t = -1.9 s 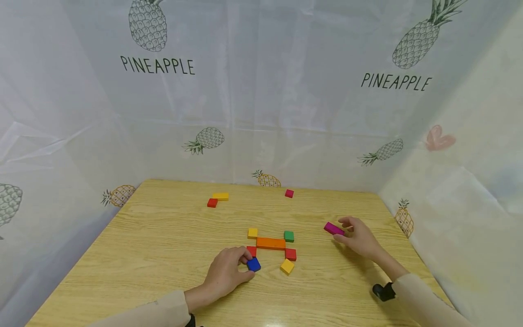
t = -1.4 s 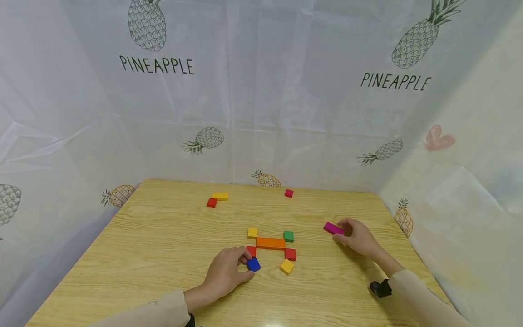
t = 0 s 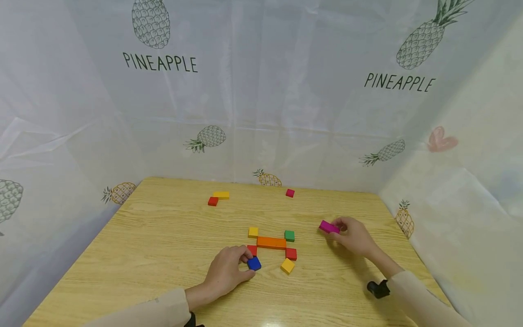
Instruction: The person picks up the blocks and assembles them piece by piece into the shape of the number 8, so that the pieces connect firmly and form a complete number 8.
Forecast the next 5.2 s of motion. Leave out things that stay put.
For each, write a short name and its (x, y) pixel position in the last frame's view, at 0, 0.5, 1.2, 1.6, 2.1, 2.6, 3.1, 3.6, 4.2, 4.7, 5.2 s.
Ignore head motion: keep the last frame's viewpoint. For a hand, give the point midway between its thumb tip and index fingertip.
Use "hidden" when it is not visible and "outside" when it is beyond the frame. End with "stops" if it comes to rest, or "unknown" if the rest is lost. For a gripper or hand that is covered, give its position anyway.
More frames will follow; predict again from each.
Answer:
magenta rectangular block: (329, 227) (306, 237) (277, 267) (273, 271) stops
right hand: (334, 234) (311, 244) (280, 275) (276, 280) (274, 280) stops

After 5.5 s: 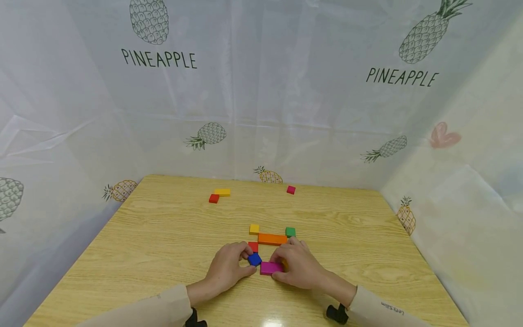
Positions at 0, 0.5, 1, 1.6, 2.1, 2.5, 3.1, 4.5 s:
right hand: (272, 276) (273, 276) (273, 276) (272, 275) (275, 260) (284, 226) (295, 197) (292, 190)

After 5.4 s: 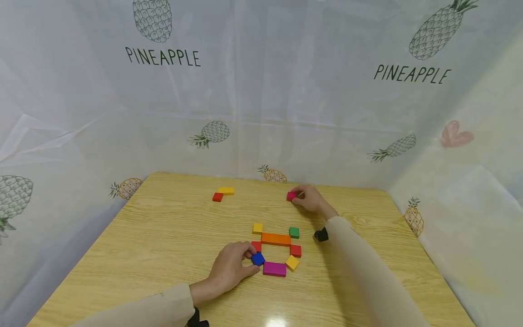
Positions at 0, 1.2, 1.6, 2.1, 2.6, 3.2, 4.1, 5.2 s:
small pink square block: (291, 195) (290, 219) (292, 220) stops
right hand: (294, 198) (292, 222) stops

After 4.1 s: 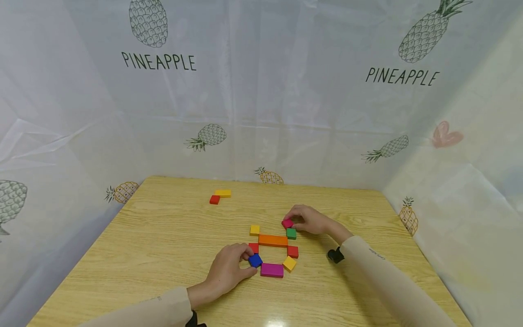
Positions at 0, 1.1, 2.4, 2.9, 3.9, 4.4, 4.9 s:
left hand: (256, 270) (256, 270) (228, 221) (217, 202) stops

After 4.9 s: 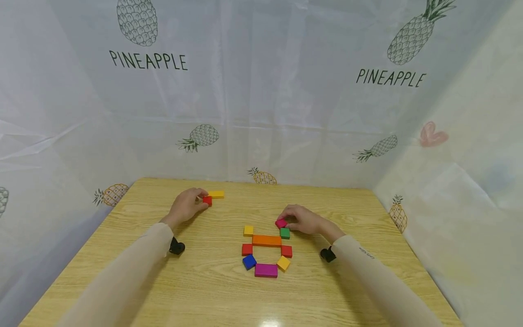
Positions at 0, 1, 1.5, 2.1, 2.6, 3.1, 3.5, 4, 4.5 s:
small red square block: (207, 200) (244, 212) (250, 216) (252, 220) stops
left hand: (207, 203) (245, 215) (251, 219) (252, 223) stops

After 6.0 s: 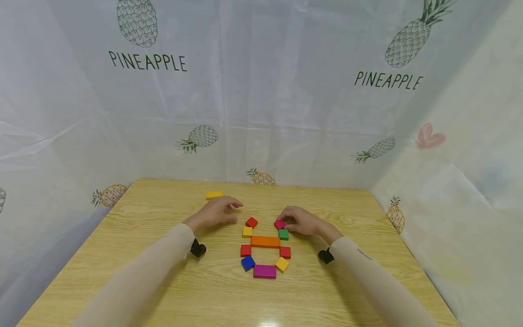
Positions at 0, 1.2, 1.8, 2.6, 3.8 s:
yellow rectangular block: (214, 194) (213, 195) (214, 195) (232, 197) (264, 214)
left hand: (239, 215) (213, 196) (214, 197) (233, 200) (265, 218)

